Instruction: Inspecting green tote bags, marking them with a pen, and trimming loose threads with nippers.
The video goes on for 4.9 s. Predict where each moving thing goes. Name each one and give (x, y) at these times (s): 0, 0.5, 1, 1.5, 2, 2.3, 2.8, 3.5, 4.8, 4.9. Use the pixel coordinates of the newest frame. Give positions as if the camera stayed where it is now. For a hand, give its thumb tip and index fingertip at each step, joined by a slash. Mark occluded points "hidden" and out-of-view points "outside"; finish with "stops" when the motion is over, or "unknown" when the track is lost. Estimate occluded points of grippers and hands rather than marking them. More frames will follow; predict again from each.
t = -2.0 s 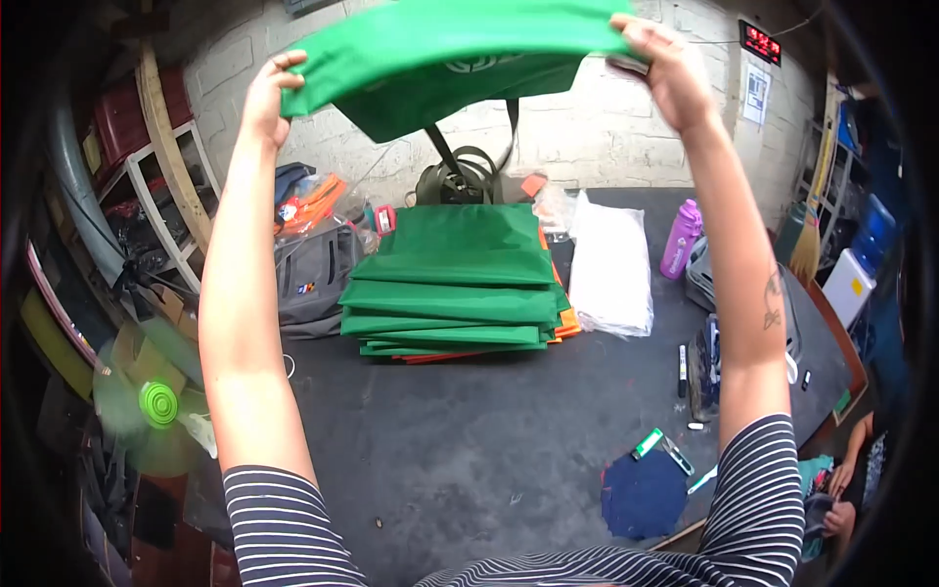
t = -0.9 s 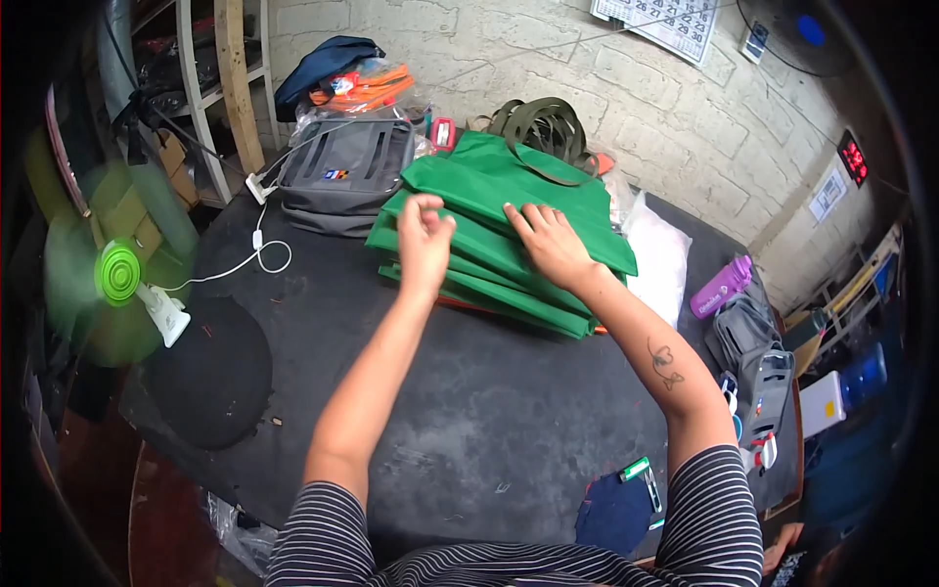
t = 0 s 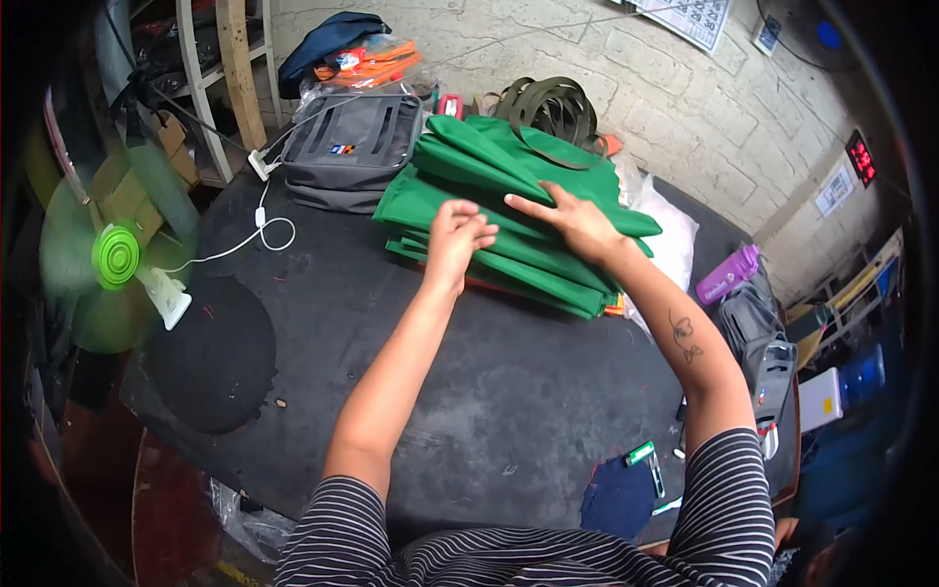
stack of green tote bags: (511, 198) (511, 205) (514, 204) (528, 201) (539, 200) (543, 203) (538, 198) (551, 203) (533, 196) (534, 196)
left hand: (488, 219)/(481, 211) (498, 238)/(493, 221) (498, 270)/(499, 255) (511, 237)/(512, 230) (512, 230)/(516, 215) (515, 219)/(514, 220) (517, 228)/(513, 228) (541, 249)/(540, 236) (536, 236)/(530, 237) (535, 237)/(529, 238)
right hand: (553, 223)/(512, 200) (531, 265)/(526, 237) (573, 236)/(545, 222) (585, 229)/(529, 214) (590, 238)/(577, 232) (571, 237)/(568, 230) (561, 244)/(562, 237) (581, 239)/(576, 232) (556, 236)/(553, 233) (549, 237)/(548, 235)

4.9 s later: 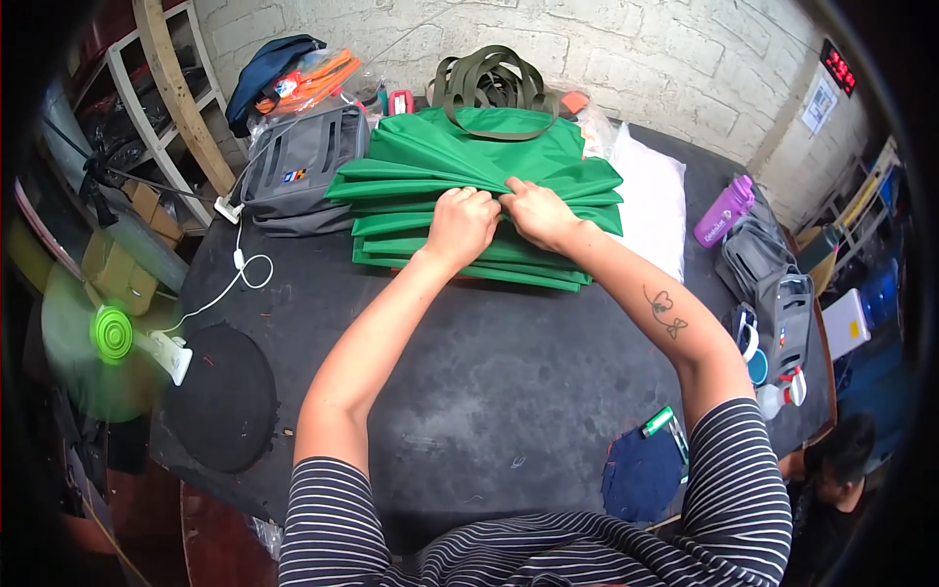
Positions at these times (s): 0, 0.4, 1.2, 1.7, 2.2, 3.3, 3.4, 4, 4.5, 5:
stack of green tote bags: (481, 176) (484, 173) (487, 169) (490, 183) (484, 174) (462, 402) (483, 404) (412, 406) (411, 451) (418, 428)
left hand: (496, 217)/(489, 220) (503, 223)/(502, 215) (500, 257)/(503, 249) (483, 252)/(480, 254) (522, 260)/(518, 235) (400, 475)/(421, 462) (360, 486)/(393, 466) (315, 482)/(263, 449) (382, 430)/(344, 385) (377, 428)/(343, 391)
right hand: (513, 213)/(513, 211) (542, 195)/(530, 185) (544, 190)/(537, 181) (544, 217)/(533, 207) (541, 200)/(531, 185) (467, 544)/(462, 519) (453, 539)/(453, 513) outside (462, 488)/(458, 445) (477, 454)/(476, 420)

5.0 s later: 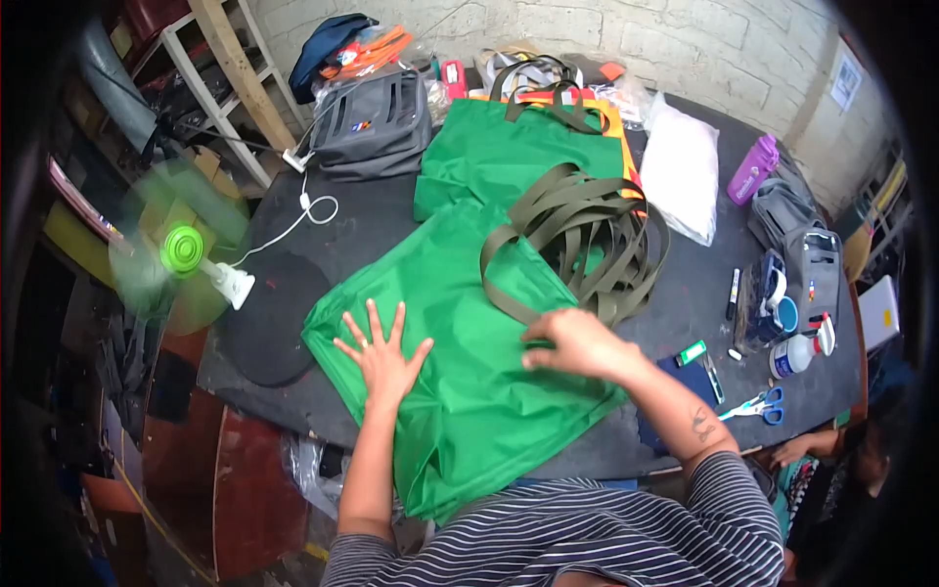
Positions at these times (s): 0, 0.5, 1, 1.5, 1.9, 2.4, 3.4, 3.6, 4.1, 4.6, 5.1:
green tote bag: (514, 154) (514, 154) (521, 133) (523, 101) (546, 120) (535, 132) (525, 140) stops
right hand: (523, 353)/(524, 324) (611, 157)/(627, 166) (609, 161)/(625, 162) (572, 48)/(575, 39) (609, 85)/(632, 68) (554, 132)/(553, 124) (446, 497)/(411, 435) (463, 512)/(420, 475) (473, 518)/(435, 491) (434, 463)/(425, 435) (343, 362)/(322, 329)

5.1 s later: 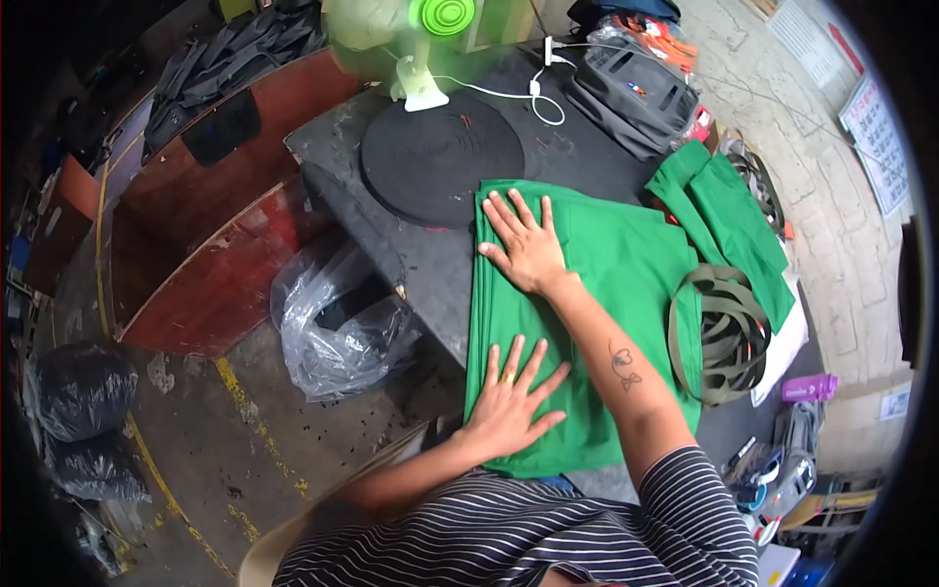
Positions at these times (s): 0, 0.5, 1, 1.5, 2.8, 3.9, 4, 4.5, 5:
stack of green tote bags: (587, 323) (571, 328) (563, 335) (569, 337) (557, 318) (556, 318) (557, 318) (564, 322) (573, 329)
left hand: (564, 414)/(567, 365) (522, 387)/(520, 354) (507, 398)/(488, 380) (511, 382)/(479, 336) (512, 386)/(474, 332) (504, 407)/(479, 380) (501, 403)/(475, 382) (517, 414)/(492, 392) (528, 409)/(509, 387)
right hand: (481, 244)/(486, 199) (528, 198)/(519, 175) (520, 200)/(519, 192) (557, 188)/(559, 175) (512, 188)/(505, 173) (506, 178)/(495, 166) (508, 179)/(495, 167) (519, 175)/(511, 162) (537, 178)/(530, 164)

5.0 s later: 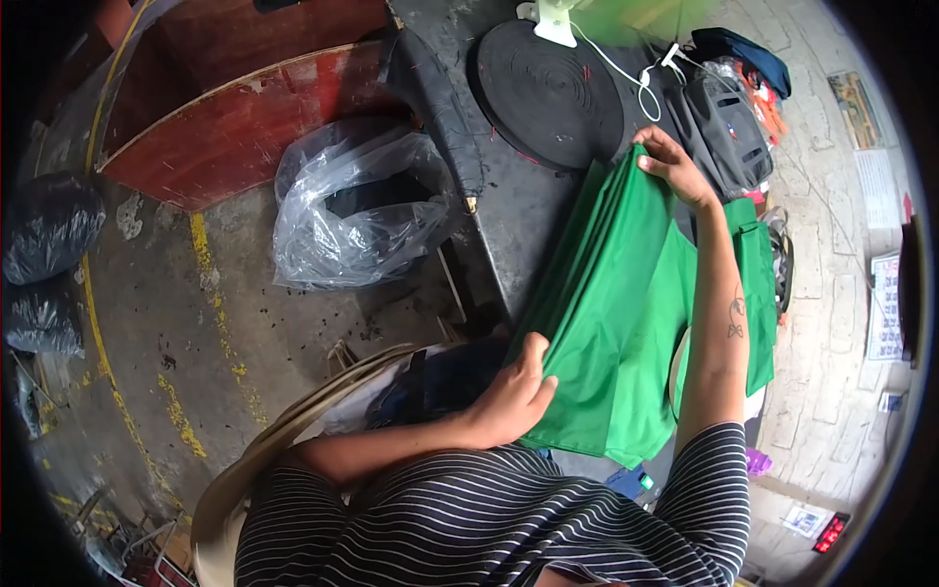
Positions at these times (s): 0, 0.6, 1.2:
left hand: (555, 378)/(545, 349) (562, 369)/(552, 322) (565, 363)/(554, 334)
right hand: (637, 164)/(636, 148) (645, 190)/(636, 173) (643, 179)/(644, 174)

